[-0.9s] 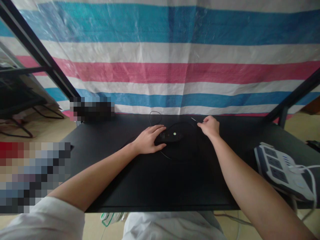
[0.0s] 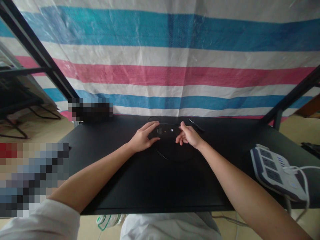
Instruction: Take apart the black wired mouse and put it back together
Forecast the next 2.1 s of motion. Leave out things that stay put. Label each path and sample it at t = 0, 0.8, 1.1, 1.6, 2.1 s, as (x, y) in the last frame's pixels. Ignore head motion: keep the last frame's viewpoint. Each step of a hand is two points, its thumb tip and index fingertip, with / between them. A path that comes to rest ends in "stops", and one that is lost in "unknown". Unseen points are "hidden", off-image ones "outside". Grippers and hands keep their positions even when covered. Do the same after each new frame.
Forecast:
left hand: (160, 138)/(161, 123) (150, 133)/(157, 122) (149, 132)/(155, 121) (156, 133)/(152, 116) (161, 136)/(157, 121)
right hand: (179, 119)/(176, 134) (169, 141)/(167, 126) (173, 133)/(166, 124) (170, 135)/(170, 123) (173, 123)/(176, 133)

